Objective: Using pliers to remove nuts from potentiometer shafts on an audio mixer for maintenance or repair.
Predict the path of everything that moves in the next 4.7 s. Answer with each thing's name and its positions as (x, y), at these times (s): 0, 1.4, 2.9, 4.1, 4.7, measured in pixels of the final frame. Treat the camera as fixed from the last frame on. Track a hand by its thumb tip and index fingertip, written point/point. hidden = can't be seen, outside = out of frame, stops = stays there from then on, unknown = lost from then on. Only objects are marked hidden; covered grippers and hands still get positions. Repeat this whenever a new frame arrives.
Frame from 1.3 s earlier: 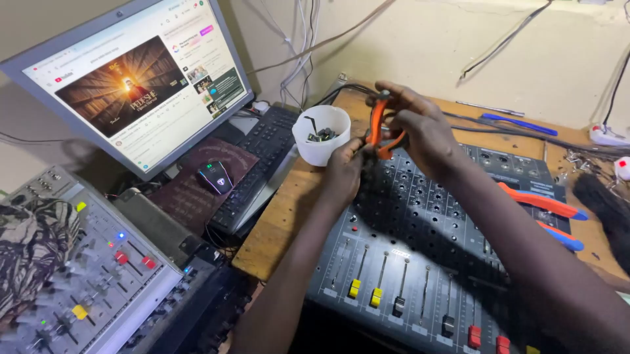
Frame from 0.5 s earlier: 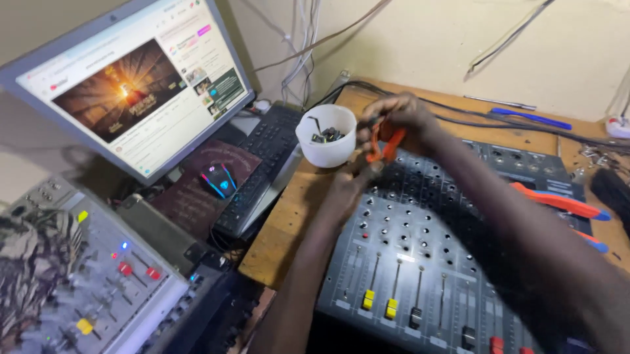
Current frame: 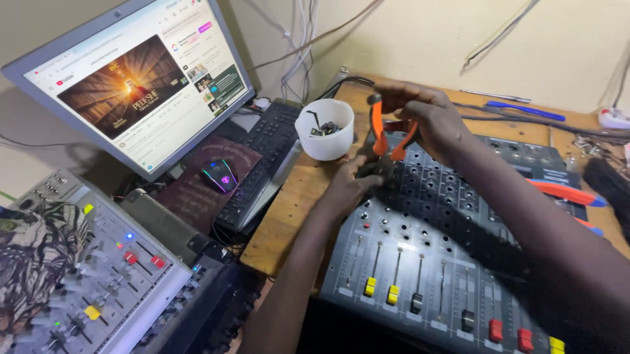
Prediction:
orange-handled pliers: (387, 148) (378, 146) (446, 219) (453, 229) (451, 228)
left hand: (384, 182)/(385, 163) (375, 159)/(383, 154) (391, 146)/(381, 142) (387, 152)/(377, 153) (398, 153)/(381, 156)
right hand: (399, 118)/(378, 85) (382, 143)/(385, 90) (445, 167)/(434, 165) (442, 181)/(432, 178) (442, 182)/(431, 179)

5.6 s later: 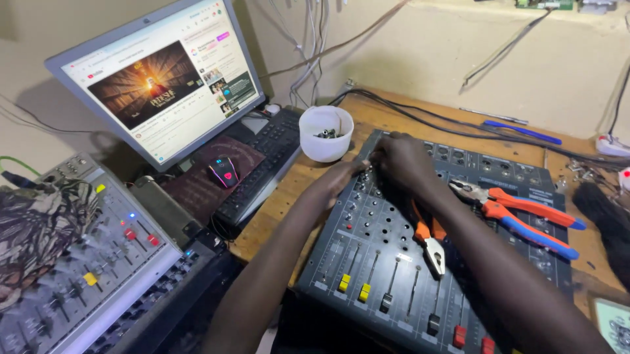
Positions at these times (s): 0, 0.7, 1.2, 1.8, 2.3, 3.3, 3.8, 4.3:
left hand: (363, 161)/(360, 162) (368, 164)/(369, 169) (367, 162)/(369, 172) (369, 163)/(374, 171) (368, 164)/(371, 170) stops
right hand: (377, 159)/(378, 153) (368, 156)/(371, 155) (366, 151)/(366, 139) (370, 156)/(375, 147) (366, 159)/(368, 149) (368, 156)/(367, 145) (368, 158)/(370, 147) (368, 158)/(368, 152)

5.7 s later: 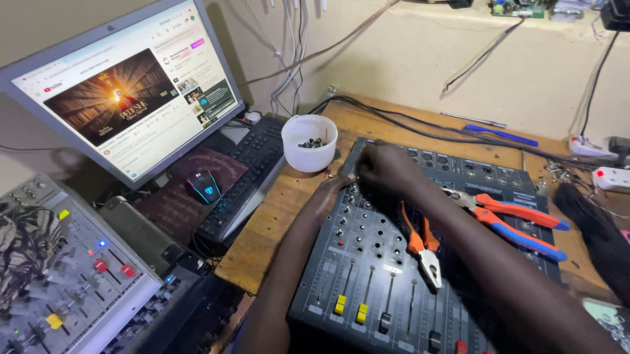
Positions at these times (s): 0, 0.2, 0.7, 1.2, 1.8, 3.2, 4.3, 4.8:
left hand: (359, 173)/(362, 174) (364, 171)/(368, 171) (354, 176)/(356, 176) (350, 175)/(352, 173) (355, 176)/(357, 173) (355, 184)/(359, 179) (351, 178)/(355, 179) (344, 174)/(347, 176)
right hand: (360, 170)/(363, 165) (360, 164)/(360, 157) (351, 170)/(354, 163) (356, 173)/(354, 163) (355, 173)/(354, 160) outside (354, 187)/(351, 181) (355, 190)/(352, 181)

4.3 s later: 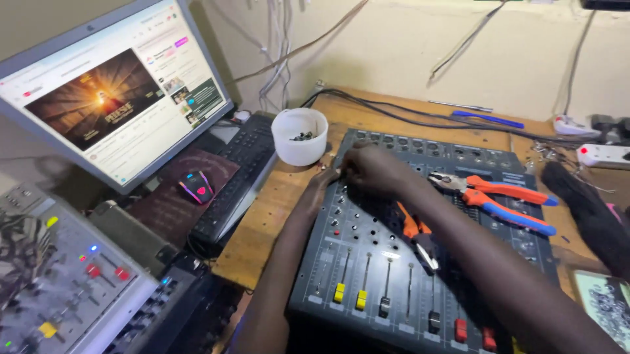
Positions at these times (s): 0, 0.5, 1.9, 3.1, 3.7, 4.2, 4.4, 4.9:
orange-handled pliers: (415, 231) (415, 231) (415, 231) (361, 141) (365, 148) (357, 140) (357, 144) (357, 147)
left hand: (345, 166)/(348, 167) (337, 163)/(341, 165) (343, 169)/(345, 165) (346, 137)/(355, 151) (357, 152)/(362, 160) (347, 120)/(347, 150) (341, 125)/(335, 148) (335, 131)/(332, 149)
right hand: (348, 174)/(344, 168) (349, 177)/(345, 169) (408, 219)/(421, 192) (368, 132)/(368, 92) (359, 129)/(366, 106) (342, 132)/(362, 100) (342, 135)/(362, 108) (344, 141)/(363, 114)

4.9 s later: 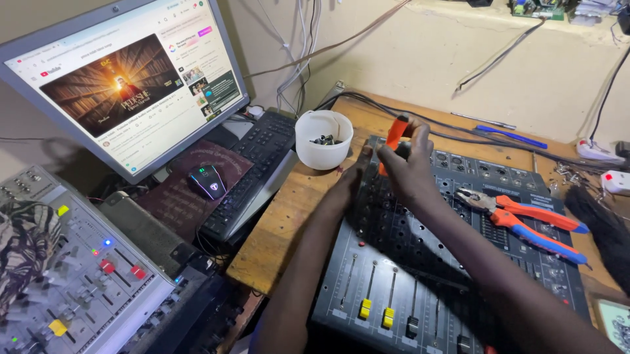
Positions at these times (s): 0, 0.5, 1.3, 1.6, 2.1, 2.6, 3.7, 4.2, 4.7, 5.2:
orange-handled pliers: (387, 159) (392, 154) (386, 157) (390, 154) (380, 161) (438, 189) (457, 247) (457, 247) (457, 247) (441, 202)
left hand: (365, 141)/(355, 158) (366, 149)/(357, 159) (373, 170)/(366, 164) (368, 173)/(368, 163) (366, 172)/(347, 164) (369, 173)/(374, 174) (366, 170)/(372, 176) (369, 175)/(375, 177) (363, 171)/(365, 174) (375, 173)/(365, 160)
right hand: (379, 154)/(399, 127) (394, 143)/(380, 116) (384, 130)/(392, 107) (394, 122)/(411, 96) (371, 145)/(378, 122) (415, 129)/(416, 161) (371, 185)/(377, 183) (374, 189)/(374, 184) (395, 192)/(397, 163) (426, 184)/(434, 197)

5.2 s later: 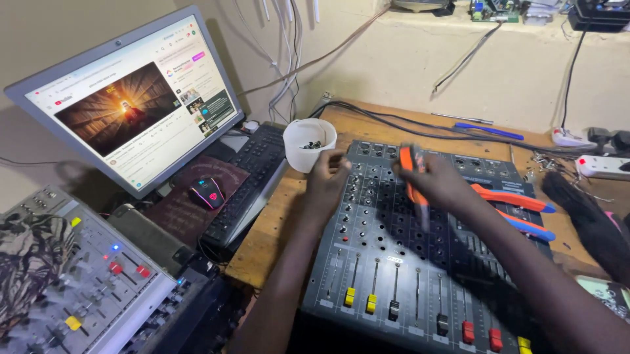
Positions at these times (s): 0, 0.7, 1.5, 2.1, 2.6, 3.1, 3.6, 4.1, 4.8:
orange-handled pliers: (414, 187) (359, 148) (365, 152) (357, 152) (363, 138) (358, 150) stops
left hand: (352, 163)/(344, 154) (362, 130)/(361, 120) (365, 155)/(346, 138) (356, 143)/(347, 133) (352, 145)/(348, 141) (356, 144)/(347, 143) (355, 145)/(350, 146) (356, 152)/(338, 152) (351, 155)/(353, 150)
right hand: (397, 170)/(406, 181) (347, 134)/(353, 113) (355, 139)/(348, 139) (346, 121)/(346, 104) (360, 133)/(359, 114) (355, 129)/(325, 100) (352, 143)/(350, 101) (357, 123)/(330, 117) (352, 138)/(357, 102)

